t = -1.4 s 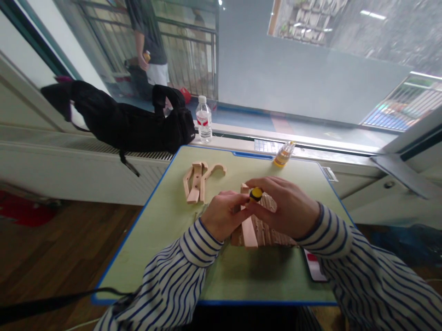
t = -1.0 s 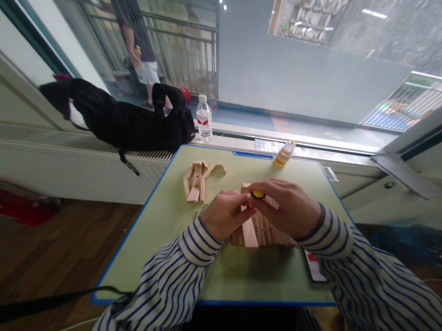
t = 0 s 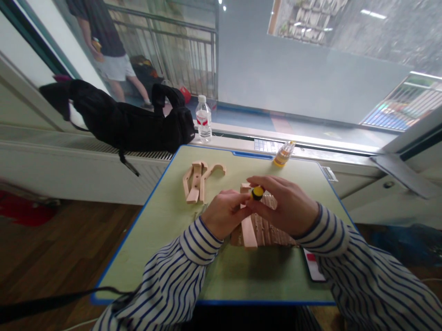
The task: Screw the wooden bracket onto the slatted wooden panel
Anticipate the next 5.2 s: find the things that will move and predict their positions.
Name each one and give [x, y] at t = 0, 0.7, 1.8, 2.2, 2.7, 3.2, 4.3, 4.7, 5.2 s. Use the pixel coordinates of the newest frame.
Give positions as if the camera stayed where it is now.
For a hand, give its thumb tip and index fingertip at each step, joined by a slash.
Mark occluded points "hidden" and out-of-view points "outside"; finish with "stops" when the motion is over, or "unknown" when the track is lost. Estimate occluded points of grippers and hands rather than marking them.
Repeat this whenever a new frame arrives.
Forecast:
left hand: [254, 207]/[252, 208] [254, 209]/[255, 210] [254, 208]/[254, 206] [252, 208]/[257, 206] [253, 211]/[256, 198] [253, 210]/[253, 202] [250, 209]/[254, 206] [254, 208]/[254, 198] [253, 209]/[252, 203]
right hand: [250, 202]/[246, 183] [252, 201]/[250, 193] [254, 200]/[248, 192] [253, 199]/[252, 191] [248, 198]/[247, 190] [254, 200]/[246, 193] [250, 199]/[247, 192] [250, 196]/[249, 188] [252, 196]/[244, 195]

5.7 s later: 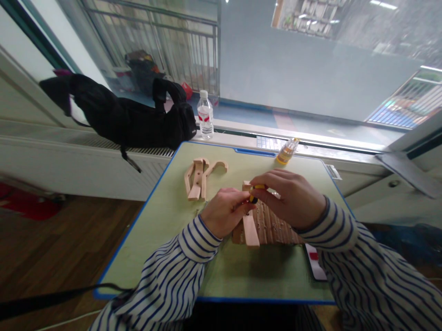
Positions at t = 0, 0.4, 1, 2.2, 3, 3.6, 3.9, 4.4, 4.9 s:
left hand: [257, 205]/[251, 207] [255, 206]/[256, 204] [257, 207]/[258, 200] [256, 207]/[255, 199] [252, 207]/[254, 208] [255, 208]/[255, 198] [254, 207]/[257, 200] [255, 204]/[257, 205] [257, 207]/[255, 199]

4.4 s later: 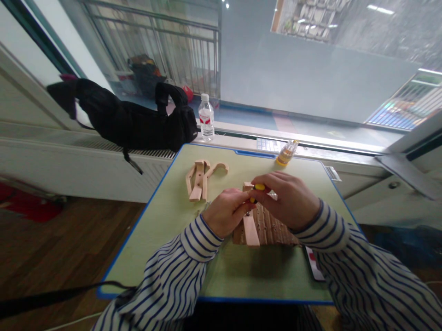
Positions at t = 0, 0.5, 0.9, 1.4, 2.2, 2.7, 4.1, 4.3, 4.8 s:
left hand: [256, 204]/[257, 205] [257, 207]/[256, 199] [256, 206]/[254, 203] [255, 206]/[259, 203] [257, 205]/[254, 199] [256, 206]/[258, 197] [256, 207]/[259, 200] [255, 206]/[260, 203] [256, 205]/[257, 194]

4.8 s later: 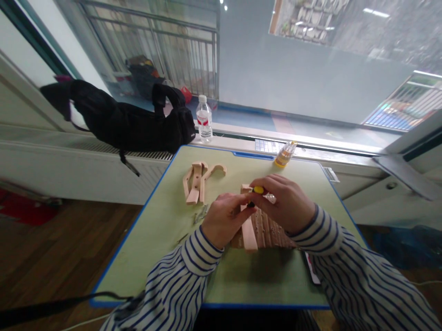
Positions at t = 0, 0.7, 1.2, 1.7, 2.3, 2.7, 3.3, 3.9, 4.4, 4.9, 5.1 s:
right hand: [250, 196]/[251, 190] [252, 197]/[249, 189] [249, 196]/[248, 188] [252, 198]/[241, 190] [250, 198]/[248, 189] [251, 202]/[242, 183] [251, 199]/[246, 190] [251, 197]/[248, 190] [254, 200]/[246, 191] [253, 201]/[252, 195] [252, 201]/[253, 194]

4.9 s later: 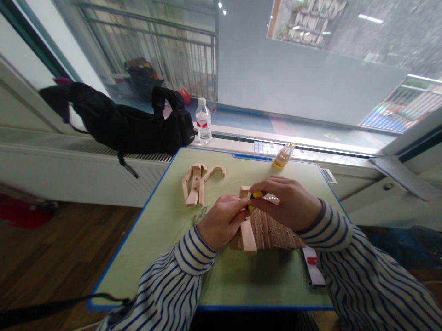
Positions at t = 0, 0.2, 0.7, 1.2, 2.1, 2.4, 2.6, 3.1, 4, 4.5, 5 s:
right hand: [251, 203]/[250, 197] [251, 202]/[252, 196] [252, 203]/[243, 188] [251, 203]/[246, 196] [248, 203]/[247, 192] [250, 203]/[243, 194] [251, 203]/[246, 195] [247, 201]/[249, 194] [248, 203]/[243, 195] [247, 203]/[245, 194] [247, 200]/[245, 192]

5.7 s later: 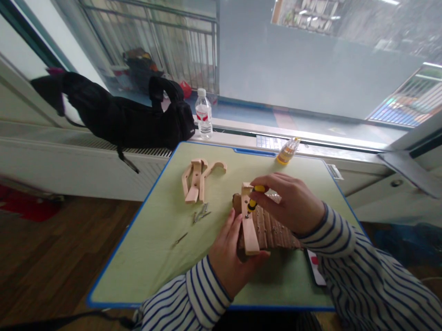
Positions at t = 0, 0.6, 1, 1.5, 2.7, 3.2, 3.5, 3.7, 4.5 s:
left hand: [266, 256]/[243, 216] [261, 250]/[244, 217] [237, 239]/[238, 212] [258, 211]/[254, 202] [256, 211]/[260, 200] [256, 211]/[257, 205] stops
right hand: [253, 196]/[251, 189] [252, 196]/[250, 189] [251, 196]/[250, 190] [250, 198]/[250, 191] [255, 199]/[254, 194] [261, 203]/[252, 185] stops

